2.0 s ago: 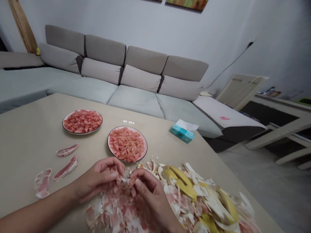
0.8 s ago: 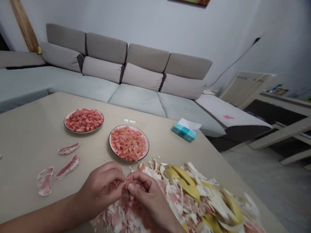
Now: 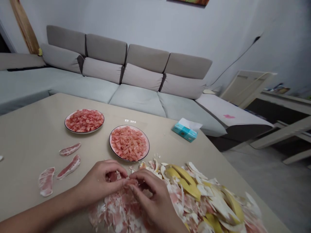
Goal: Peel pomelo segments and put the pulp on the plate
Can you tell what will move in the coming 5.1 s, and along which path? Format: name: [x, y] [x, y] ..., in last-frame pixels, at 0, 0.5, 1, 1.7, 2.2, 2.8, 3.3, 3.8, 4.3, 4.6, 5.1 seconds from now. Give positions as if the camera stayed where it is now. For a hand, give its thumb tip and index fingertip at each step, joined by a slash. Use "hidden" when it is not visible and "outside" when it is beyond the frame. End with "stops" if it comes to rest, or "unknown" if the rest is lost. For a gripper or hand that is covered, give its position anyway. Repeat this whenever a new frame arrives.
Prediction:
pink pomelo segment piece: [130, 183] [129, 184] [128, 183] [129, 182] [130, 186] [131, 185] [128, 178] [123, 172] [125, 178] [129, 181] [132, 182]
small pomelo pulp chunk: hidden hidden hidden hidden hidden hidden [133, 178] [137, 144] hidden hidden hidden
left hand: [128, 180]/[130, 179] [122, 181]/[128, 184] [120, 184]/[125, 185] [129, 182]/[129, 180] [130, 185]/[130, 186] [132, 185]/[130, 181] [129, 172]/[131, 178] [126, 169]/[128, 169] [128, 178]/[126, 174] [128, 183]/[130, 177] [123, 185]/[134, 182]
right hand: [131, 183]/[128, 182] [127, 187]/[127, 178] [133, 185]/[132, 186] [130, 182]/[130, 179] [130, 186]/[131, 186] [129, 182]/[129, 182] [136, 176]/[135, 178] [138, 144]/[136, 141] [126, 181]/[126, 174] [134, 180]/[133, 180] [134, 181]/[130, 182]

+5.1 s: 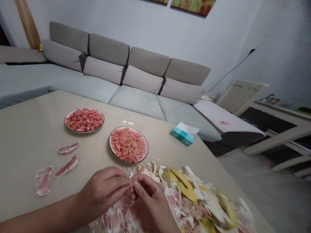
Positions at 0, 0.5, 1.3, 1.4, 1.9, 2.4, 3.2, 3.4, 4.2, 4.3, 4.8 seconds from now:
pink pomelo segment piece: [132, 184] [131, 186] [127, 190] [127, 190] [131, 186] [130, 189] [130, 190] [131, 190] [129, 196] stops
left hand: [123, 186]/[134, 183] [122, 187]/[132, 186] [122, 188]/[126, 193] [122, 189]/[125, 193] [126, 186]/[133, 183] [126, 190]/[133, 187] [125, 187]/[133, 191] [124, 192]/[132, 193] [126, 189]/[127, 195] stops
right hand: [134, 182]/[130, 183] [133, 182]/[129, 185] [127, 190]/[127, 189] [127, 190]/[128, 190] [131, 186]/[129, 185] [130, 188]/[128, 187] [130, 193]/[128, 193] [131, 192]/[128, 191] [129, 197]/[126, 200] [129, 199]/[127, 199] [131, 195]/[128, 198]

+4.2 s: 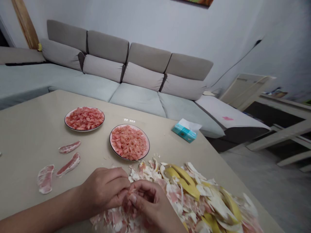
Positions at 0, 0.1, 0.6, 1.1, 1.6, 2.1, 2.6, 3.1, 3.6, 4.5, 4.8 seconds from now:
pink pomelo segment piece: [130, 193] [131, 193] [129, 193] [127, 190] [131, 187] [129, 192] [129, 184] [121, 173] [113, 167] [126, 169] [123, 168]
small pomelo pulp chunk: hidden hidden hidden hidden hidden hidden [136, 184] [143, 165] [140, 129] hidden hidden
left hand: [126, 186]/[128, 192] [125, 186]/[129, 193] [124, 188]/[130, 193] [119, 182]/[125, 185] [125, 186]/[132, 185] [122, 188]/[130, 192] [122, 183]/[127, 183] [121, 177]/[128, 177] [125, 165]/[122, 176] [127, 177]/[129, 164] [126, 169]/[126, 164]
right hand: [130, 195]/[128, 197] [130, 196]/[128, 197] [132, 192]/[129, 195] [133, 192]/[132, 198] [133, 187]/[133, 189] [132, 191]/[131, 195] [139, 182]/[137, 183] [146, 160]/[146, 160] [142, 128]/[137, 129] [129, 174]/[128, 173] [137, 173]/[135, 177]

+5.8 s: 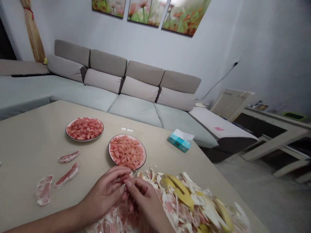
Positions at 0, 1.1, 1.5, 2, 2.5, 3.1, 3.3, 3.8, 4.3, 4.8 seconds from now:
pink pomelo segment piece: [128, 180] [129, 187] [128, 190] [127, 190] [130, 184] [128, 193] stops
left hand: [128, 186]/[131, 173] [129, 184]/[129, 181] [129, 187]/[129, 186] [128, 187]/[127, 185] [129, 186]/[127, 178] [124, 194]/[131, 194] [124, 195]/[131, 195] [123, 194]/[133, 197] [123, 194]/[132, 197] [123, 192]/[131, 194]
right hand: [127, 179]/[124, 193] [131, 190]/[130, 197] [131, 195]/[132, 200] [131, 194]/[130, 201] [142, 185]/[140, 183] [136, 197]/[130, 193] [137, 195]/[132, 199] stops

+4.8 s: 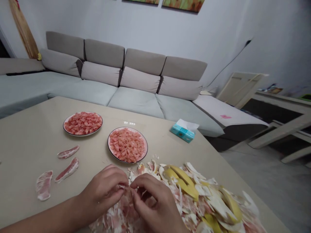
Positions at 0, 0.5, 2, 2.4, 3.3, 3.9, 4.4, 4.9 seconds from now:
left hand: [121, 187]/[129, 189] [123, 192]/[131, 192] [128, 186]/[128, 185] [127, 189]/[128, 189] [126, 183]/[125, 180] [125, 184]/[126, 182] [123, 181]/[129, 182] [130, 189]/[126, 198]
right hand: [136, 191]/[129, 191] [137, 193]/[134, 195] [127, 192]/[128, 205] [130, 193]/[134, 206] [130, 187]/[127, 189] [131, 184]/[129, 192] [140, 179]/[138, 189] [129, 190]/[133, 201]

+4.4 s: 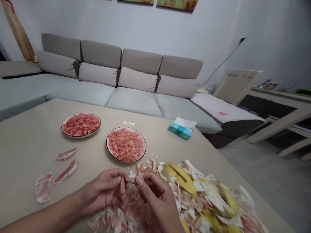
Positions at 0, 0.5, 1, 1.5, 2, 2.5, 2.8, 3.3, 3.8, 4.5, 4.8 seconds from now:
pink pomelo segment piece: [122, 186] [126, 188] [121, 172] [125, 175] [128, 178] [127, 179] [126, 176] [119, 171] [124, 178] [124, 182] [123, 182]
left hand: [121, 180]/[127, 181] [129, 187]/[125, 197] [123, 167]/[123, 178] [133, 127]/[131, 131] [128, 178]/[126, 171] [126, 178]/[125, 173] [123, 174]/[123, 168] [121, 171]/[122, 165] [125, 180]/[123, 176] [125, 181]/[125, 176] [124, 176]/[124, 176]
right hand: [138, 177]/[137, 187] [128, 189]/[131, 199] [133, 182]/[143, 205] [129, 192]/[133, 201] [128, 186]/[131, 176] [131, 179]/[127, 178] [133, 174]/[127, 177] [130, 152]/[127, 152] [122, 183]/[125, 182] [121, 183]/[124, 184] [125, 180]/[126, 180]

